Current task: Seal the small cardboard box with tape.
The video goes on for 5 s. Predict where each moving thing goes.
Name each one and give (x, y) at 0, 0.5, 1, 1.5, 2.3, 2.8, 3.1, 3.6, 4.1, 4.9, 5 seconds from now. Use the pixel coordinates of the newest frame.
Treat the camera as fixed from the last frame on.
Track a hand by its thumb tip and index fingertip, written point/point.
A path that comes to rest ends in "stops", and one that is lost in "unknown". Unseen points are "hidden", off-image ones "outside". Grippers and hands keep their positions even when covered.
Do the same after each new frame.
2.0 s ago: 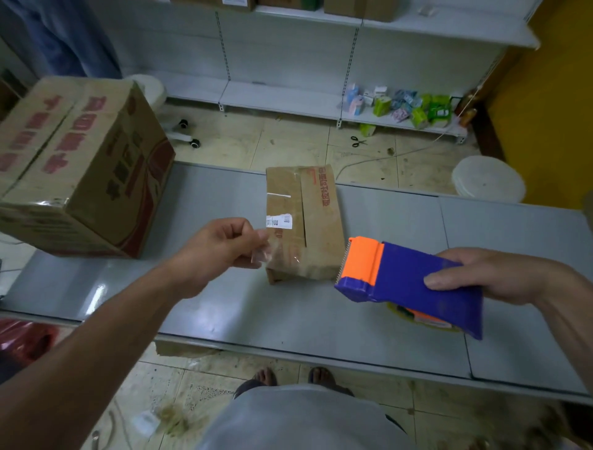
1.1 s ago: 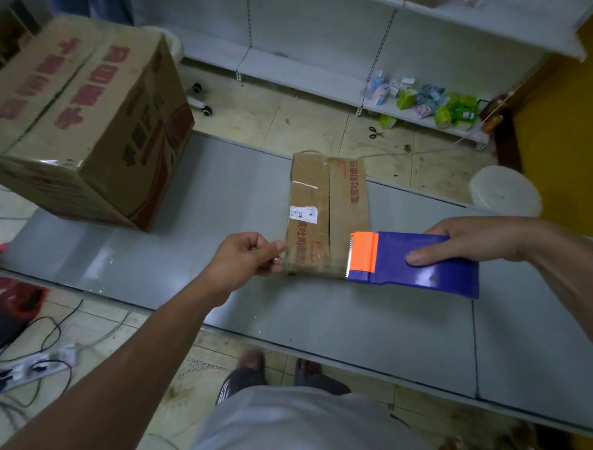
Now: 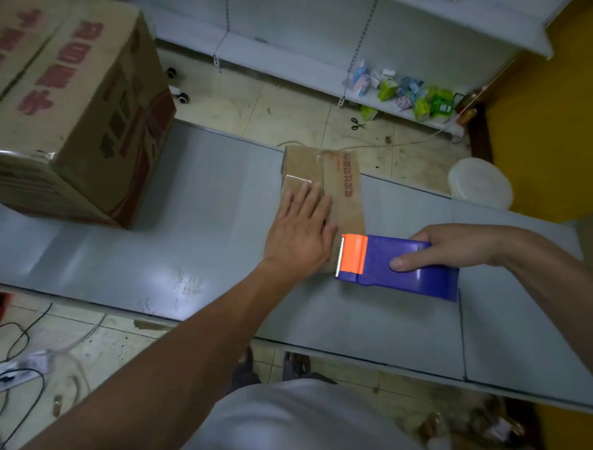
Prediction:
blue and orange tape dispenser: (398, 265) (449, 284) (439, 271) (437, 240) (434, 269) stops
left hand: (331, 220)/(322, 197) (340, 222)/(333, 193) (340, 226)/(332, 196) (345, 226)/(336, 192) (340, 225)/(330, 196) (341, 223)/(332, 193) (345, 248)/(343, 209) (330, 258)/(329, 216) (288, 227)/(279, 205) (308, 267)/(281, 207) (301, 270)/(282, 206)
right hand: (390, 261)/(399, 271) (445, 279)/(451, 291) (416, 268)/(440, 270) (434, 237)/(461, 246) (461, 258)/(446, 282) (400, 251)/(411, 229) (340, 265)/(351, 220) (334, 256)/(346, 219) (369, 239)/(365, 223) (348, 274)/(357, 232) (345, 270)/(352, 235)

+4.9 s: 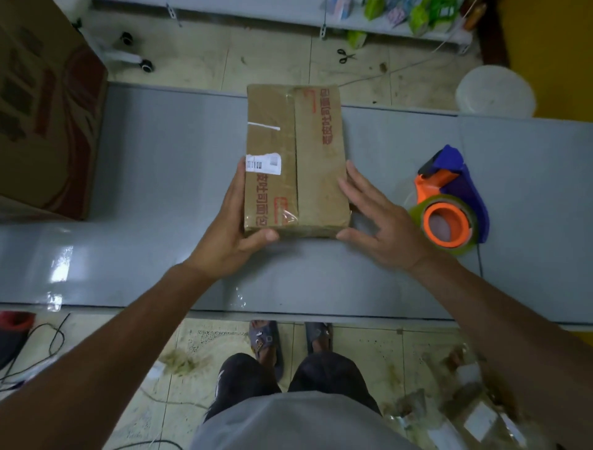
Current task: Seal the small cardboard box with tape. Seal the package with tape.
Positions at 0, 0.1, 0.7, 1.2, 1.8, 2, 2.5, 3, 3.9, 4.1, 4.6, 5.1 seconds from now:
small cardboard box with white label and red print: (296, 160) (296, 158) (298, 157) (289, 147) (217, 78) outside outside outside stops
left hand: (284, 227)/(246, 161) (280, 231)/(247, 159) (260, 185)/(243, 165) (248, 164)/(233, 142) outside outside outside outside outside outside outside outside
right hand: (337, 226)/(343, 174) (333, 223)/(337, 180) (345, 191)/(352, 172) (342, 163)/(346, 149) (211, 95)/(278, 22) outside outside outside outside outside outside outside

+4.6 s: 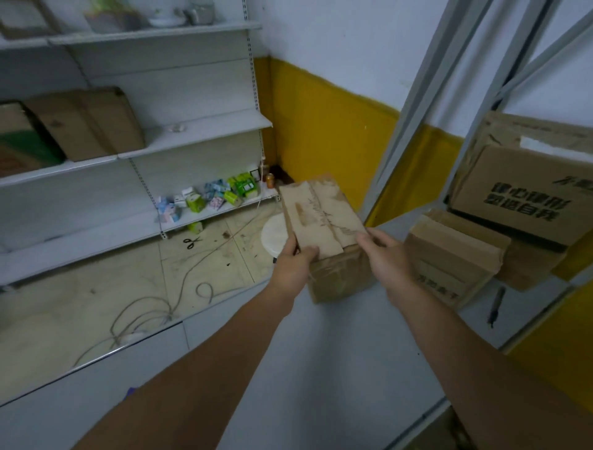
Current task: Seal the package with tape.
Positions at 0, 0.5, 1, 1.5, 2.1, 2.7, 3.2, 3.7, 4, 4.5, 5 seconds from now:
blue and orange tape dispenser: outside outside outside outside outside outside outside outside outside outside (128, 427)
worn stained cardboard package: (324, 237) outside outside outside outside outside stops
left hand: (315, 248)/(308, 228) outside outside outside outside outside outside outside outside outside outside/(46, 409)
right hand: (358, 230)/(362, 228) (46, 284)/(82, 256) outside outside outside outside outside outside outside/(41, 432) outside/(187, 444) outside

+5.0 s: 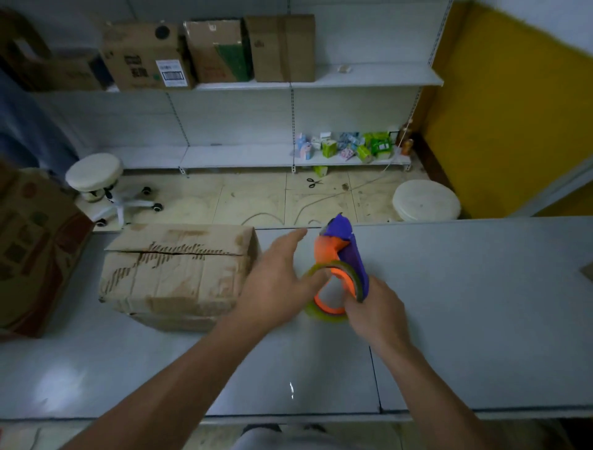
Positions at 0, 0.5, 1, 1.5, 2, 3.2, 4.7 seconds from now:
blue and orange tape dispenser: (338, 269) (326, 260) (300, 265) (249, 249) (279, 256) (161, 245) (153, 252)
left hand: (329, 270)/(306, 227) (313, 283)/(316, 272) (282, 290)/(290, 262) (245, 231)/(247, 221) (251, 222)/(255, 227) (81, 208)/(89, 211) (111, 249)/(124, 253)
right hand: (345, 289)/(348, 291) (379, 246)/(331, 267) (343, 260)/(300, 274) (260, 254)/(242, 268) (298, 263)/(277, 275) (144, 237)/(186, 255) (128, 249)/(175, 259)

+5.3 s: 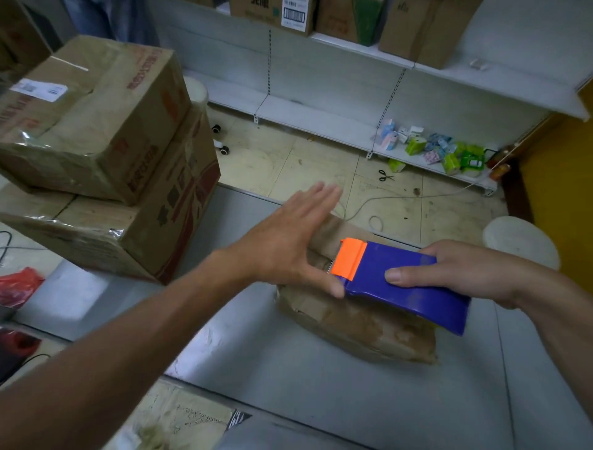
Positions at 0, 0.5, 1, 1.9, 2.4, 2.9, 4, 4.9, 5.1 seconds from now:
blue and orange tape dispenser: (398, 282) (417, 290) (498, 326) (499, 343) (521, 354) (505, 355) (535, 369) (507, 387) (512, 398)
worn stained cardboard package: (352, 299) (352, 298) (361, 291) (382, 292) (390, 296) (384, 293) (406, 296) (373, 291) (373, 291)
left hand: (345, 287)/(342, 187) (321, 307)/(343, 219) (321, 310)/(352, 217) (391, 349)/(420, 248) (395, 349)/(423, 246) (391, 349)/(412, 250) (487, 309)/(452, 253) (439, 288)/(415, 240) (438, 288)/(414, 241)
right hand: (386, 274)/(396, 289) (419, 285)/(419, 298) (517, 326)/(493, 333) (532, 353)/(494, 348) (551, 366)/(513, 359) (537, 373)/(496, 364) (533, 375)/(536, 376) (504, 385)/(543, 399) (510, 392)/(539, 412)

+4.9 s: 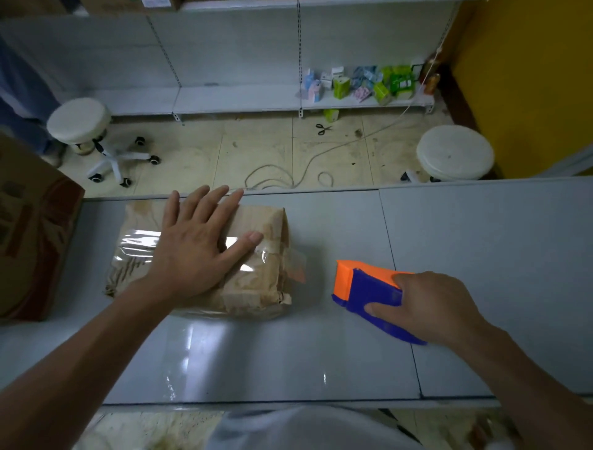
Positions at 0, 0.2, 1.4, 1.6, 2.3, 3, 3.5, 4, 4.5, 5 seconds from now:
blue and orange tape dispenser: (375, 299) (379, 308) (360, 264) stops
worn stained cardboard package: (202, 258) (202, 258) (202, 258) (199, 256) (198, 256) (190, 258) (185, 262) (160, 264) (164, 260) (190, 241)
left hand: (254, 230)/(239, 188) (254, 230)/(240, 189) (250, 228)/(238, 185) (250, 228)/(239, 186) (120, 205)/(146, 218) (158, 247)/(110, 197) (129, 232)/(133, 209) (156, 297)/(176, 237) (124, 237)/(90, 182) (96, 198)/(72, 181)
right hand: (366, 299)/(403, 299) (369, 304)/(401, 312) (330, 236)/(352, 200) (271, 217)/(286, 193) (258, 202)/(257, 192) (215, 256)/(241, 193) (216, 251)/(241, 193) (151, 277)/(190, 232) (203, 237)/(229, 187) (221, 241)/(258, 236)

